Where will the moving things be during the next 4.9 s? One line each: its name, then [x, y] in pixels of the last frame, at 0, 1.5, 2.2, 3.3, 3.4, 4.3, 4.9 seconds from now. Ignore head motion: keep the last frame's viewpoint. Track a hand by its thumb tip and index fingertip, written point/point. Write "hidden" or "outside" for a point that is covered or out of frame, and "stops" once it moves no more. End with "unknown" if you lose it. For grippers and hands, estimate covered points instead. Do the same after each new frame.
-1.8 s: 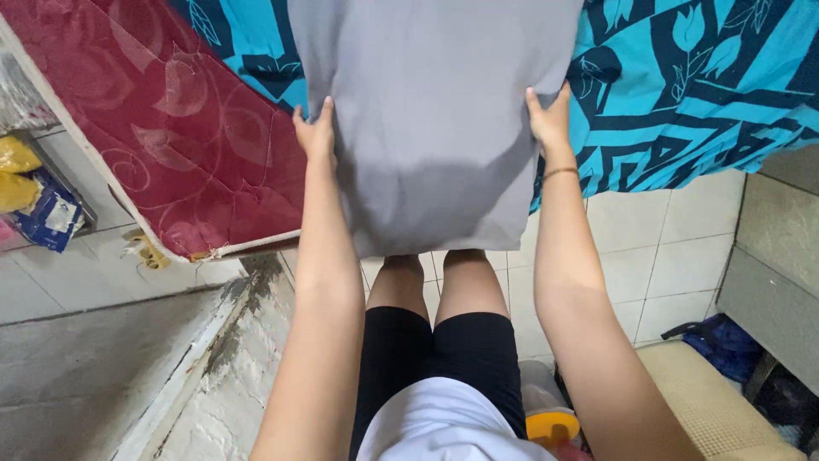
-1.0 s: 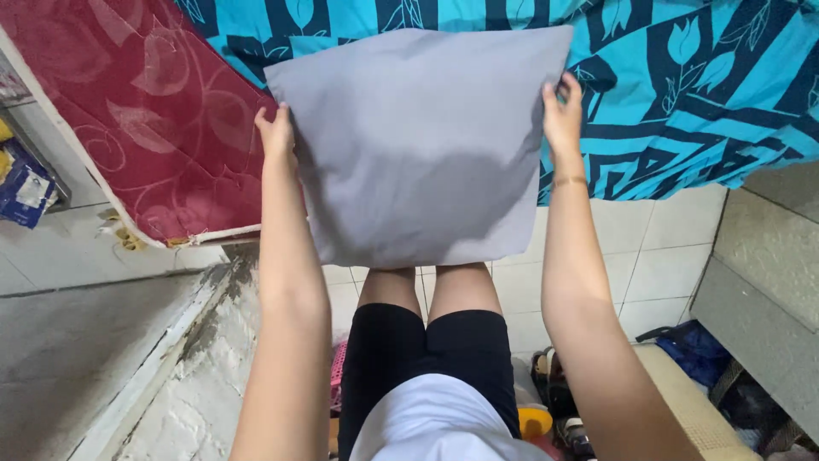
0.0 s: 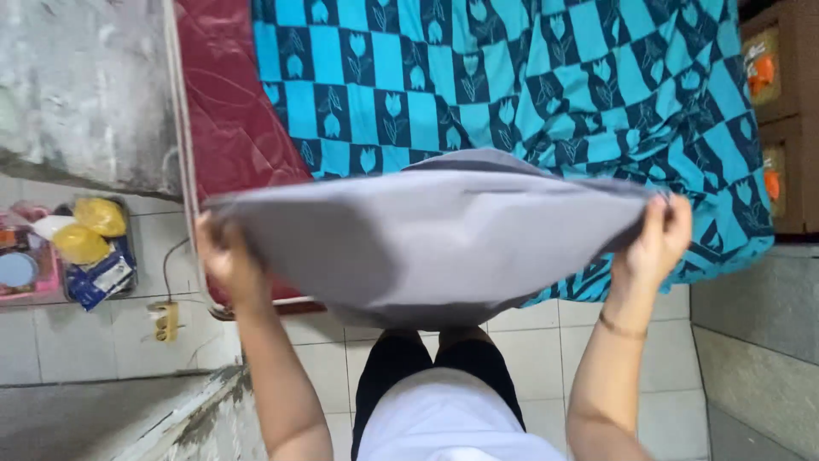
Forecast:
gray pillow: [435, 241] [423, 206] [423, 213] [424, 219] [427, 214] [438, 233] [540, 291]
left hand: [229, 222]/[224, 213] [347, 264]/[343, 265] [337, 211]/[326, 201] [352, 219]/[339, 223] [352, 221]/[338, 226] [353, 248]/[353, 237] [464, 263]/[463, 255]
right hand: [657, 198]/[655, 206] [497, 275]/[504, 271] [502, 200]/[519, 191] [489, 213]/[509, 205] [487, 210]/[508, 205] [514, 274]/[516, 275] [620, 369]/[610, 368]

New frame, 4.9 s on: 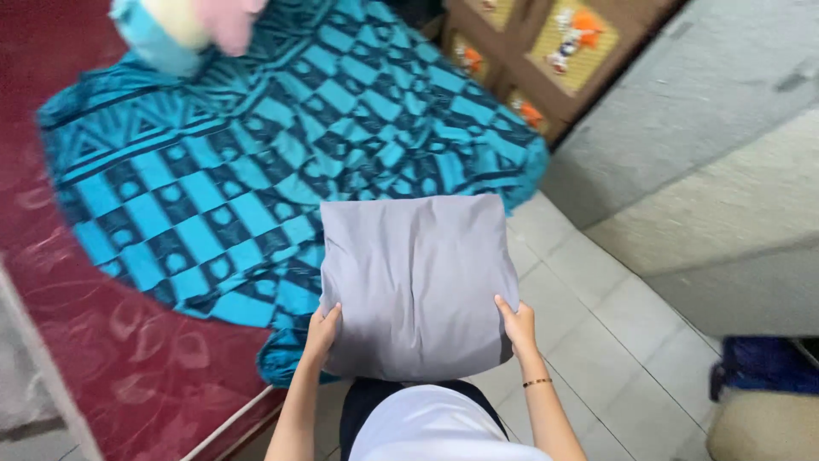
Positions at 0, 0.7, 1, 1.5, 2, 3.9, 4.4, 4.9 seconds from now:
gray pillow: [416, 286] [556, 338] [584, 365] [666, 347] outside outside outside outside
left hand: [338, 303]/[339, 299] [510, 293]/[508, 288] [554, 299]/[549, 300] [671, 258]/[662, 266] outside outside outside outside
right hand: [496, 296]/[496, 302] [640, 415]/[633, 416] [661, 453]/[652, 456] [758, 446]/[748, 458] outside unknown

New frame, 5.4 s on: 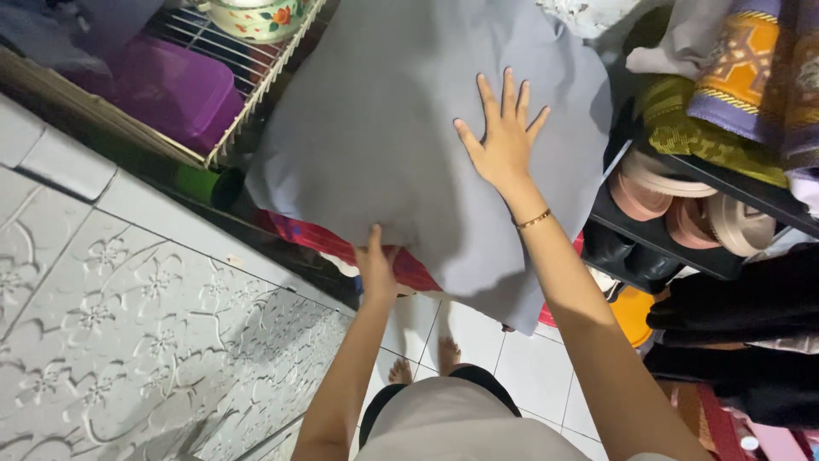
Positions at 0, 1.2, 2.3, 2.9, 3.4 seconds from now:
gray pillow: [433, 134] [454, 155] stops
left hand: [378, 226]/[369, 226] [366, 270]/[324, 251] [440, 360]/[390, 347] [452, 435]/[399, 429] outside
right hand: [455, 126]/[481, 79] [439, 197]/[469, 146] [494, 276]/[518, 223] [495, 364]/[506, 308] outside/[366, 453]

